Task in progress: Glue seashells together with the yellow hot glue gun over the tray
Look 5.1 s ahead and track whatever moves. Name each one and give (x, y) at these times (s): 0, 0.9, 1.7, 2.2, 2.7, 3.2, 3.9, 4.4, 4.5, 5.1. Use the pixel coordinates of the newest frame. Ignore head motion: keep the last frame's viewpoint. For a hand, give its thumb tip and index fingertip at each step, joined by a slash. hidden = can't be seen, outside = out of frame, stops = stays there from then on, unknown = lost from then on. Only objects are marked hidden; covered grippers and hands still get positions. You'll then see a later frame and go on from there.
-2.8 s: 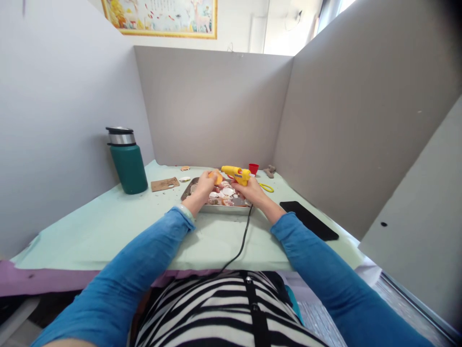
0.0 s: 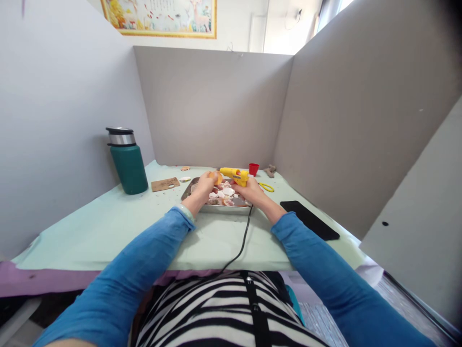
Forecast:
yellow hot glue gun: (238, 175) (238, 175) (238, 175) (236, 177) (237, 177) (238, 176) (237, 176) (248, 168) stops
orange seashell piece: (217, 178) (216, 178) (217, 178) (217, 179) (216, 179) (214, 178) (214, 178) (224, 182) (225, 182) (227, 184)
left hand: (219, 177)/(219, 176) (219, 177)/(219, 175) (220, 177)/(220, 176) (219, 178)/(219, 177) (220, 178)/(219, 177) (216, 176)/(217, 175) (217, 176)/(216, 174) (230, 178)/(227, 179) (233, 178)/(231, 181) (235, 180)/(234, 182)
right hand: (233, 186)/(231, 186) (233, 187)/(231, 186) (234, 188)/(231, 186) (232, 188)/(232, 188) (232, 188)/(231, 188) (234, 188)/(231, 186) (234, 189)/(231, 187) (237, 177)/(240, 176) stops

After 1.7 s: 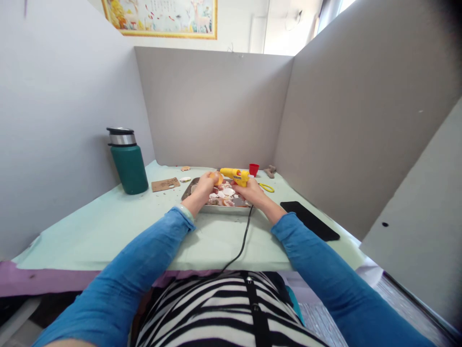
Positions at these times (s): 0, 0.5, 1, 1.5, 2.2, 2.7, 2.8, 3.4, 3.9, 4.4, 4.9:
yellow hot glue gun: (238, 175) (236, 177) (237, 177) (238, 176) (237, 176) (249, 168) stops
orange seashell piece: (217, 178) (217, 180) (217, 180) (214, 178) (214, 178) (224, 182) (226, 182) (228, 185) stops
left hand: (221, 178)/(220, 176) (220, 178)/(220, 178) (220, 178)/(219, 177) (216, 176)/(217, 175) (217, 176)/(216, 174) (230, 178)/(228, 179) (233, 179)/(231, 181) (235, 180)/(235, 182) (229, 176)/(228, 179) stops
right hand: (234, 188)/(232, 186) (232, 188)/(232, 189) (232, 188)/(231, 188) (234, 189)/(231, 187) (234, 190)/(231, 187) (237, 177)/(240, 176) stops

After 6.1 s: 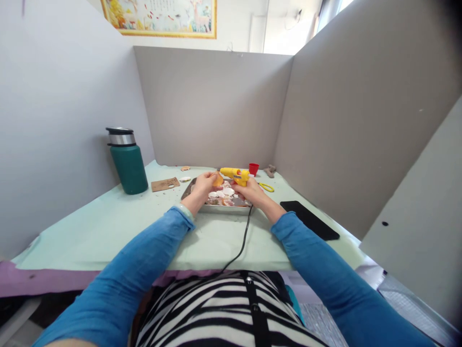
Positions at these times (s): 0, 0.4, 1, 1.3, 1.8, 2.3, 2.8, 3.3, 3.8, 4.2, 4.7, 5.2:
yellow hot glue gun: (238, 175) (238, 175) (238, 175) (238, 176) (237, 176) (238, 176) (237, 176) (246, 169) stops
orange seashell piece: (217, 180) (218, 179) (217, 179) (218, 179) (218, 181) (217, 180) (218, 180) (225, 183) (228, 186) stops
left hand: (218, 175)/(219, 176) (220, 174)/(220, 176) (218, 170)/(219, 175) (220, 172)/(221, 175) (220, 171)/(220, 175) (218, 172)/(219, 175) (221, 172)/(221, 176) (228, 174)/(227, 177) (233, 179)/(232, 181) stops
right hand: (233, 188)/(231, 186) (234, 188)/(232, 185) (234, 189)/(231, 186) (234, 189)/(231, 186) (235, 189)/(231, 186) (235, 189)/(231, 186) (235, 189)/(231, 186) (234, 178)/(237, 180) stops

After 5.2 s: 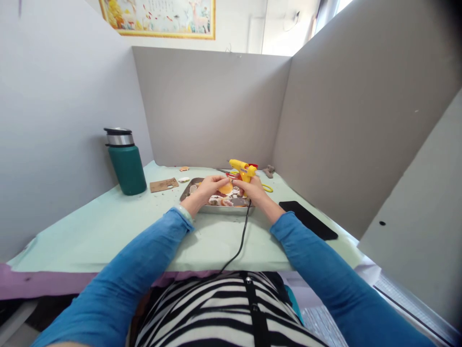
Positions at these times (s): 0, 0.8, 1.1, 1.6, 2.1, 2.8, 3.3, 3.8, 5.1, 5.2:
orange seashell piece: (226, 188) (225, 187) (225, 187) (225, 186) (225, 185) (216, 178) stops
left hand: (233, 179)/(230, 183) (233, 178)/(231, 182) (234, 178)/(231, 182) (234, 178)/(230, 181) (233, 178)/(229, 181) (220, 169)/(218, 172) stops

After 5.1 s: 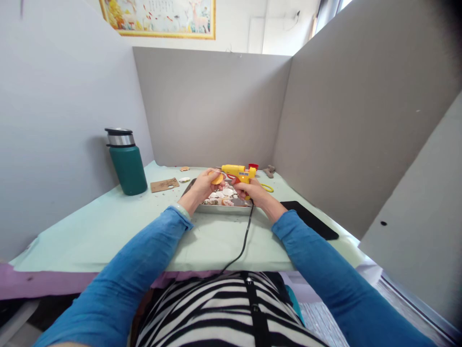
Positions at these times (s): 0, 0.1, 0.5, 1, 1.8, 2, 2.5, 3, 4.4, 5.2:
orange seashell piece: (217, 178) (217, 178) (223, 183) (225, 185) (226, 186) (226, 186) (226, 186) (225, 183) (216, 179) (214, 177)
left hand: (224, 170)/(220, 172) (224, 170)/(220, 173) (232, 175)/(226, 178) (233, 176)/(228, 179) (235, 178)/(228, 181) (235, 178)/(228, 181) (235, 178)/(228, 181) (231, 175)/(228, 178) (224, 174)/(221, 175) (222, 175)/(217, 171)
right hand: (235, 188)/(235, 186) (233, 187)/(235, 184) (232, 180)/(236, 175) (231, 178)/(236, 176) (232, 179)/(235, 176) (232, 179)/(235, 175) (232, 179)/(235, 176) (234, 175)/(238, 176) (233, 188)/(232, 186) (233, 188)/(232, 186)

